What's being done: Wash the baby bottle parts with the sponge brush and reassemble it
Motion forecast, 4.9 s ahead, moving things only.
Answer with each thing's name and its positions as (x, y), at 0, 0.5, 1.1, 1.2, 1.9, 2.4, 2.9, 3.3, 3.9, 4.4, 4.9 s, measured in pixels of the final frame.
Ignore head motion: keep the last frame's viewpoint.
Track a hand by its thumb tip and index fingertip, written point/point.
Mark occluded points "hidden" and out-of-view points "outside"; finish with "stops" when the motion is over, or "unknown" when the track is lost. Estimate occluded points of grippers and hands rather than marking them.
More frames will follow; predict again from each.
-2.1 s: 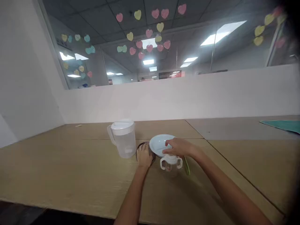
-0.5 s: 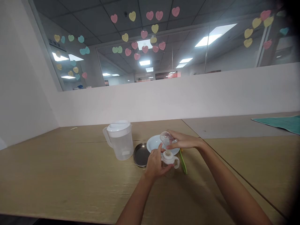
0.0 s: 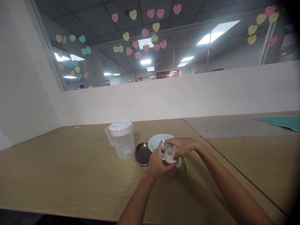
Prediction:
clear dome bottle cap: (171, 150) (170, 150) (169, 153) (169, 153) (167, 152) (167, 152) (166, 152) (164, 152) (169, 148) (168, 150) (170, 148)
left hand: (175, 164)/(162, 141) (175, 165)/(164, 142) (175, 164)/(165, 142) (176, 164)/(164, 142) (175, 163)/(164, 143) (175, 163)/(164, 143) (175, 163)/(165, 145) (174, 164)/(165, 145) (173, 164)/(165, 143) (175, 164)/(167, 146) (177, 164)/(167, 145)
right hand: (176, 159)/(168, 149) (176, 159)/(168, 151) (177, 160)/(166, 153) (177, 159)/(167, 154) (176, 159)/(167, 155) (176, 161)/(166, 154) (173, 158)/(166, 157) (171, 164)/(163, 154) (172, 157)/(166, 148) (172, 161)/(167, 152) (174, 160)/(167, 151)

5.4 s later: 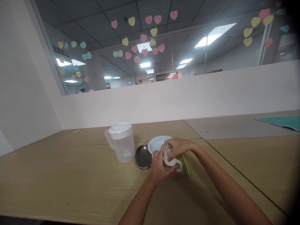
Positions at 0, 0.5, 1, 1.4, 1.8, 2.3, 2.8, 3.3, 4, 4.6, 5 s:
clear dome bottle cap: (168, 150) (163, 142) (160, 146) hidden hidden hidden hidden hidden hidden hidden hidden
white screw collar ring: (168, 157) (170, 157) (170, 157) (169, 158) (169, 158) (170, 158) (170, 155) (170, 137) (169, 142) (171, 139) (171, 137)
silicone nipple with straw: hidden (169, 152) (170, 152) (170, 153) (170, 154) (170, 155) (170, 151) (170, 133) (170, 138) (174, 138) (174, 136)
left hand: (177, 167)/(166, 146) (177, 168)/(169, 149) (177, 168)/(170, 151) (176, 167)/(169, 152) (176, 167)/(169, 154) (177, 168)/(170, 153) (177, 168)/(171, 153) (170, 161)/(164, 146) (158, 151)/(162, 150) (161, 154)/(164, 152) (160, 152)/(164, 150)
right hand: (170, 160)/(166, 151) (168, 146)/(169, 141) (164, 142)/(169, 147) (166, 159)/(169, 155) (172, 162)/(164, 157) (165, 152)/(172, 152) (171, 148)/(168, 153) (171, 130)/(169, 128) (168, 135)/(168, 137) (173, 134)/(175, 135) (173, 133)/(175, 133)

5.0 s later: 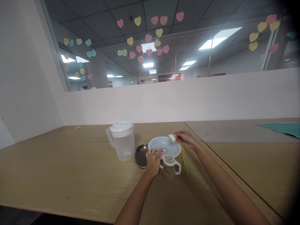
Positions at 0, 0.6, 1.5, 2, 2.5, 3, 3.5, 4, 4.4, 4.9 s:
translucent lidded pitcher: (123, 141) (123, 141) (123, 141) (123, 141) (123, 141) (124, 139) (127, 134) (140, 135) (143, 133) (149, 142)
white screw collar ring: (172, 138) (168, 140) (158, 151) (158, 148) (154, 151) (163, 153) stops
silicone nipple with straw: (174, 137) (170, 138) (160, 148) (166, 142) (169, 147) (163, 147) (163, 147) hidden hidden hidden
left hand: (160, 152)/(164, 150) (158, 151)/(160, 148) (162, 154)/(158, 145) (161, 151)/(157, 143) (158, 152)/(156, 150) (133, 145)/(115, 147) (134, 145)/(117, 142) (141, 146)/(131, 138) (144, 147)/(128, 139) (143, 148)/(133, 141)
right hand: (174, 133)/(176, 134) (169, 134)/(171, 135) (159, 148)/(157, 147) (166, 138)/(165, 141) (172, 148)/(172, 148) (176, 142)/(174, 143) (180, 142)/(177, 144) (175, 150)/(171, 154) (173, 153)/(170, 157) (173, 153)/(170, 158)

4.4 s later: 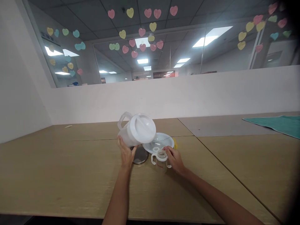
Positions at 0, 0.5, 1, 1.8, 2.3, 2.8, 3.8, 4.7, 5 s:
translucent lidded pitcher: (136, 130) (142, 138) (139, 132) (117, 134) (116, 137) stops
silicone nipple with straw: hidden hidden hidden hidden hidden hidden (148, 133) (143, 134) (136, 133)
yellow sponge brush with green handle: (176, 144) (176, 144) (176, 144) (176, 144) (176, 144) (176, 144) (193, 128) (169, 143) (175, 139)
left hand: (137, 144)/(121, 137) (137, 145)/(126, 138) (137, 144)/(123, 136) (127, 143)/(109, 143) (127, 142)/(108, 142) (149, 144)/(153, 145) (149, 138)/(148, 137) (145, 136)/(144, 135) (136, 136)/(135, 134)
right hand: (166, 148)/(163, 153) (166, 148)/(163, 153) (165, 148)/(163, 153) (165, 148)/(163, 154) (168, 145)/(164, 149) (175, 141)/(178, 149) (185, 138)/(184, 139) (174, 146)/(170, 145) (181, 142)/(176, 139)

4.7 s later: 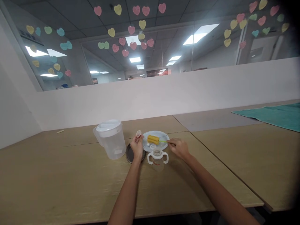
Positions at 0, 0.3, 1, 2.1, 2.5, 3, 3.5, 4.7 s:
clear dome bottle cap: hidden hidden hidden (149, 133) (139, 137) hidden hidden (136, 146)
silicone nipple with straw: (139, 134) (131, 134) (132, 144) (131, 150) (131, 150) hidden hidden hidden
yellow sponge brush with green handle: (162, 141) (168, 136) (166, 141) (168, 138) (165, 138) (165, 139) (167, 138) (168, 139)
left hand: (141, 136)/(140, 135) (132, 137)/(131, 135) (134, 144)/(135, 144) (148, 138)/(149, 138) (139, 138)/(139, 134) unknown
right hand: (170, 143)/(166, 142) (176, 139)/(172, 137) (174, 142)/(170, 139) (173, 140)/(169, 139) (174, 140)/(170, 138) stops

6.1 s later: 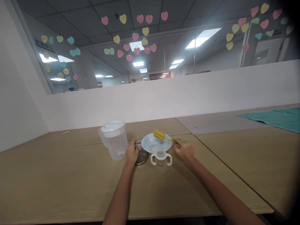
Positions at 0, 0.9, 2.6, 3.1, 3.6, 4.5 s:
left hand: (136, 145)/(138, 141) (148, 140)/(134, 116) unknown

